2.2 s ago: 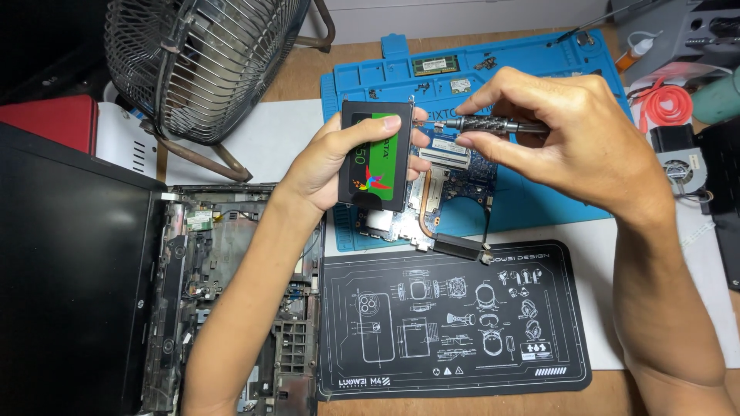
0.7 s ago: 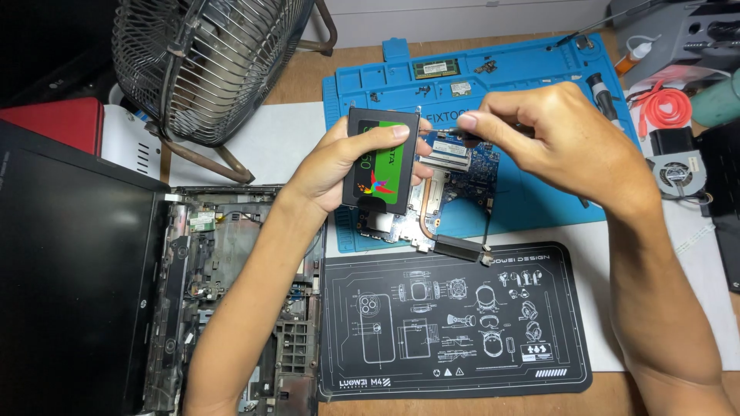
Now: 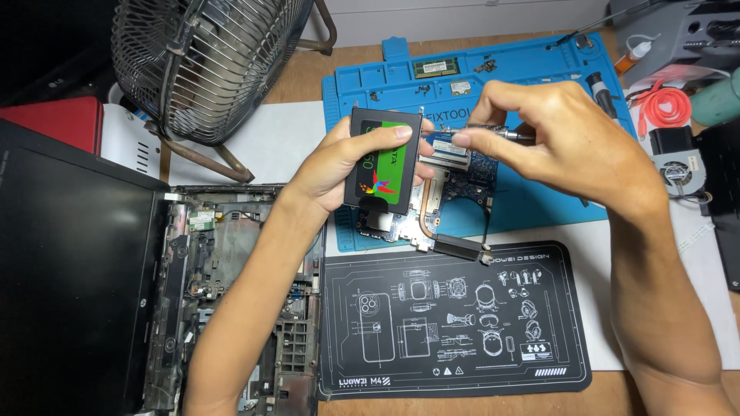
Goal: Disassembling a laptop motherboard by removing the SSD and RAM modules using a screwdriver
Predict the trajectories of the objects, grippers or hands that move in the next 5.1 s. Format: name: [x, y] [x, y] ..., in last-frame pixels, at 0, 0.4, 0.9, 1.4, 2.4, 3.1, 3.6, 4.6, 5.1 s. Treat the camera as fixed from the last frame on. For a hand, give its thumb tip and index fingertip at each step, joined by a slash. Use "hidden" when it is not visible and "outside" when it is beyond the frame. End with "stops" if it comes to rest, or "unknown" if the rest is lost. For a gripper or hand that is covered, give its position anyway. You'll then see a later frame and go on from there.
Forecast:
black SSD with green label: [382, 161] [381, 160] [378, 158] [375, 143] [432, 208] [420, 83] [378, 124] [336, 126] [396, 182]
metal precision screwdriver with spiral grip: [497, 134] [492, 135] [492, 131] [506, 107] [490, 132] [513, 78] [463, 118] [450, 138] [477, 112]
left hand: [408, 134]/[429, 128] [408, 134]/[429, 128] [406, 132]/[425, 126] [382, 127]/[407, 116] [449, 203]/[445, 201] [397, 110]/[400, 77] [397, 107]/[391, 58] [354, 106]/[346, 101] [425, 191]/[416, 169]
right hand: [458, 139]/[483, 143] [460, 149]/[476, 134] [453, 138]/[469, 140] [483, 108]/[481, 103] [449, 168]/[444, 159] [467, 80]/[482, 89] [422, 138]/[431, 148] [437, 147]/[430, 125] [457, 118]/[455, 105]

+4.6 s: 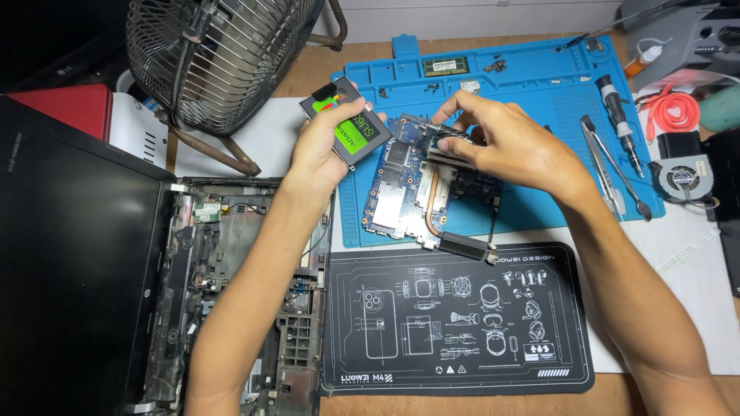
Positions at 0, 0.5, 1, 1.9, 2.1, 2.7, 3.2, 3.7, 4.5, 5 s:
black SSD with green label: [346, 121] [405, 178] [404, 243] [405, 249] [405, 235] [394, 157] [399, 151] stops
metal precision screwdriver with spiral grip: [460, 135] [489, 110] [444, 114] [385, 98] [416, 95] [511, 104] [493, 129] stops
left hand: [365, 101]/[356, 97] [434, 187]/[425, 166] [409, 271]/[395, 231] [412, 282]/[402, 233] [418, 262]/[404, 227] [425, 159]/[421, 80] [433, 152]/[439, 133] [429, 140]/[433, 142] [428, 137]/[433, 139] [431, 143]/[427, 144]
right hand: [448, 144]/[441, 122] [469, 115]/[467, 102] [419, 121]/[418, 110] [376, 105]/[373, 95] [401, 102]/[398, 91] [481, 115]/[479, 101] [464, 144]/[458, 131] [461, 151]/[453, 136] [468, 145]/[462, 131] [467, 151]/[461, 134]

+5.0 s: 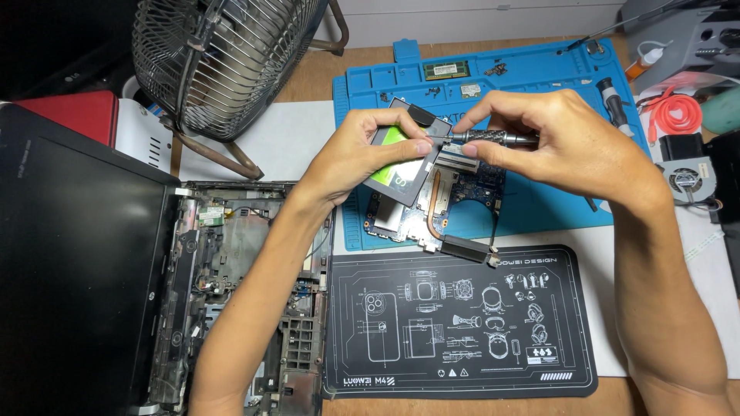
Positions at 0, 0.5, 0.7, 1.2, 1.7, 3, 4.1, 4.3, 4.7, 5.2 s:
black SSD with green label: [404, 154] [404, 154] [404, 154] [405, 155] [400, 141] [387, 119] [383, 104] stops
metal precision screwdriver with spiral grip: [495, 138] [495, 140] [495, 140] [501, 144] [527, 123] [512, 136] stops
left hand: [432, 146]/[427, 148] [432, 145]/[430, 148] [433, 144]/[429, 150] [436, 149]/[432, 153] [426, 145]/[427, 132] [398, 110]/[405, 80] [408, 118]/[396, 82] [407, 118]/[396, 84] [408, 120]/[393, 80] [411, 125]/[400, 83]
right hand: [468, 154]/[461, 137] [465, 158]/[457, 142] [466, 159]/[455, 143] [466, 150]/[455, 154] [495, 125]/[480, 121] [485, 155]/[481, 131] [483, 158]/[481, 137] stops

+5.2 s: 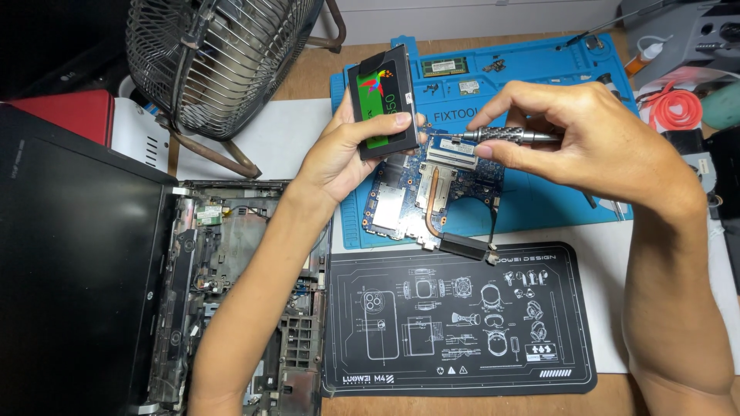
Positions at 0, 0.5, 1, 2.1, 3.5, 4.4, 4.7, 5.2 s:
metal precision screwdriver with spiral grip: [505, 135] [505, 136] [504, 137] [489, 144] [495, 146] [489, 150] [499, 146] [498, 151]
left hand: [408, 122]/[397, 81] [409, 123]/[399, 81] [408, 125]/[399, 80] [415, 131]/[399, 73] stops
right hand: [481, 156]/[479, 135] [481, 157]/[477, 138] [480, 156]/[476, 138] [461, 171]/[478, 141] [471, 160]/[488, 155] [466, 175]/[486, 146] [466, 147]/[510, 171] [465, 156]/[487, 169]

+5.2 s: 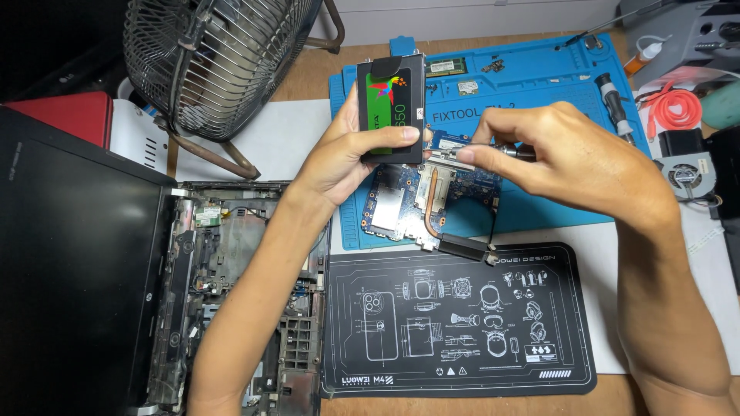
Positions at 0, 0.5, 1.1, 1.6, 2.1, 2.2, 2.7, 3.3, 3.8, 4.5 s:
metal precision screwdriver with spiral grip: [497, 151] [497, 148] [487, 146] [484, 143] [481, 146] [480, 143] [485, 143] [534, 110] [521, 115] [509, 113]
left hand: [414, 136]/[401, 79] [417, 137]/[402, 80] [416, 132]/[401, 80] [413, 131]/[400, 77] [415, 132]/[403, 83] [413, 131]/[401, 75] [414, 128]/[401, 74] [401, 119]/[393, 71] stops
right hand: [464, 156]/[486, 170] [464, 153]/[478, 165] [460, 164]/[477, 149] [455, 152]/[469, 156] [457, 160]/[474, 153] [456, 158]/[476, 154] [459, 161]/[479, 152] [510, 115]/[515, 115] [509, 112]/[509, 117] [501, 114]/[502, 112]

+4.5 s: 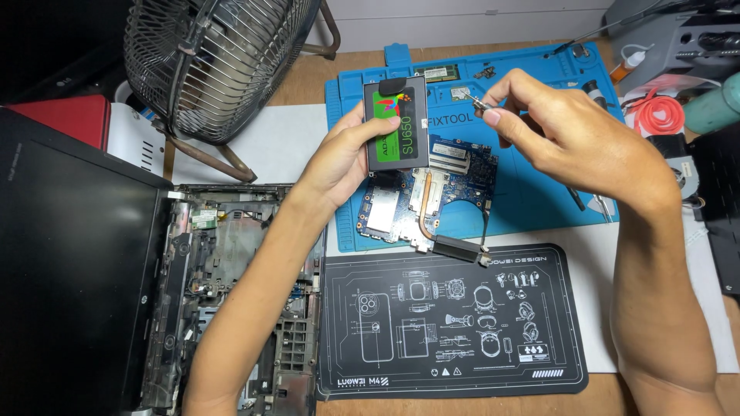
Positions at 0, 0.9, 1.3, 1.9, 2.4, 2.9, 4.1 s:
black SSD with green label: [397, 124] [410, 132] [417, 132] [435, 134] [438, 135] [439, 136] [444, 139]
metal precision screwdriver with spiral grip: [499, 118] [499, 119] [496, 129] [477, 128] [469, 132] [465, 134] [466, 139]
left hand: [397, 121]/[400, 98] [407, 122]/[414, 104] [407, 123]/[414, 112] [418, 142]/[424, 122] [425, 144]/[428, 116] [428, 149]/[404, 108] [434, 151]/[431, 119]
right hand: [492, 119]/[493, 117] [458, 141]/[495, 144] [456, 143]/[484, 146] [434, 149]/[448, 113] [430, 155]/[445, 115] [430, 162]/[444, 117] [429, 166]/[445, 114]

